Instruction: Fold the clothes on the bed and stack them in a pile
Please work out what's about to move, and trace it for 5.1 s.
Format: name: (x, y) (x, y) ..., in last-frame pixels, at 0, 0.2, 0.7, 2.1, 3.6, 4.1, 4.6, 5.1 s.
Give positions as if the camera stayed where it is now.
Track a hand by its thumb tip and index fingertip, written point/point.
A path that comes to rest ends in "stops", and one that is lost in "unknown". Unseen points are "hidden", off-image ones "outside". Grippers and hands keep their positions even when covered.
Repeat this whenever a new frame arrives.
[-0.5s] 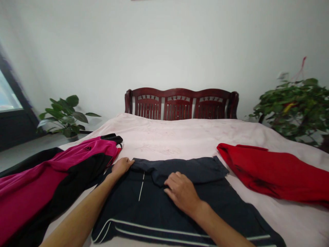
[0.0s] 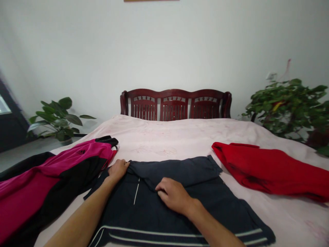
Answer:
left hand: (129, 161)/(125, 166) (132, 158)/(129, 156) (151, 186)/(153, 173) (153, 219)/(154, 201) stops
right hand: (163, 189)/(158, 189) (188, 167)/(185, 161) (206, 182)/(206, 176) (209, 210)/(207, 198) stops

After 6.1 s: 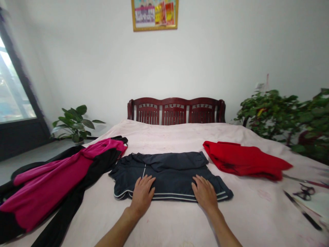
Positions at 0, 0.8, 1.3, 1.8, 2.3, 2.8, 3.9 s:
left hand: (151, 187)/(154, 178) (121, 189)/(121, 191) (122, 188)/(122, 191) (156, 169)/(158, 164) (155, 167)/(160, 167) (160, 168)/(160, 169) (146, 159)/(146, 158)
right hand: (194, 183)/(193, 178) (189, 180)/(188, 179) (192, 181)/(191, 177) (193, 181)/(191, 177) (193, 181)/(191, 177) (193, 180)/(191, 177) (162, 171)/(159, 173)

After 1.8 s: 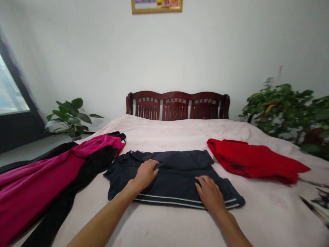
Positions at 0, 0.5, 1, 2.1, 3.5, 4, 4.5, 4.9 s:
navy garment with white stripes: (171, 178) (171, 178) (172, 178) (168, 179) (167, 179) (168, 178) (170, 177) (151, 177)
left hand: (156, 169)/(159, 164) (156, 166)/(161, 167) (161, 168)/(161, 169) (146, 157)/(145, 155) (160, 168)/(163, 168) (178, 182)/(177, 169) (177, 181)/(176, 166) (152, 154)/(159, 155)
right hand: (198, 183)/(195, 178) (198, 183)/(195, 178) (198, 183)/(195, 178) (163, 171)/(160, 173) unknown

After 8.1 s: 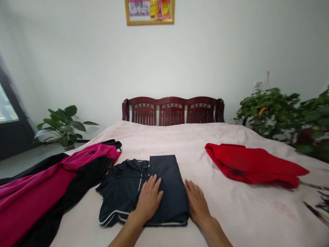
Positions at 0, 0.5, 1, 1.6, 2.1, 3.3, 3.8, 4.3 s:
navy garment with white stripes: (147, 191) (146, 191) (146, 190) (146, 190) (146, 190) (144, 190) (156, 191) (164, 189)
left hand: (160, 191)/(161, 179) (160, 191)/(161, 179) (160, 191)/(161, 179) (161, 191)/(161, 179) (160, 191)/(161, 179) (161, 189)/(162, 178) (175, 189)/(176, 176) unknown
right hand: (189, 197)/(182, 183) (189, 196)/(182, 183) (190, 195)/(182, 182) (189, 195)/(182, 183) (189, 196)/(182, 183) (176, 186)/(173, 175) (186, 178)/(182, 164) (163, 189)/(159, 178)

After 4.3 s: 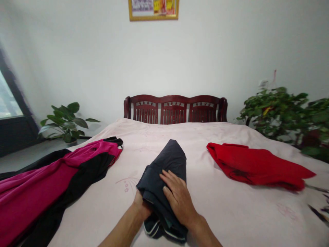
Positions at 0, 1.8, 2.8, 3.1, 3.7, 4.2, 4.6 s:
navy garment with white stripes: (164, 187) (160, 190) (227, 141) (263, 133) (267, 158) stops
right hand: (164, 187)/(160, 176) (171, 175)/(180, 166) (231, 142)/(232, 138) (280, 136)/(265, 135) unknown

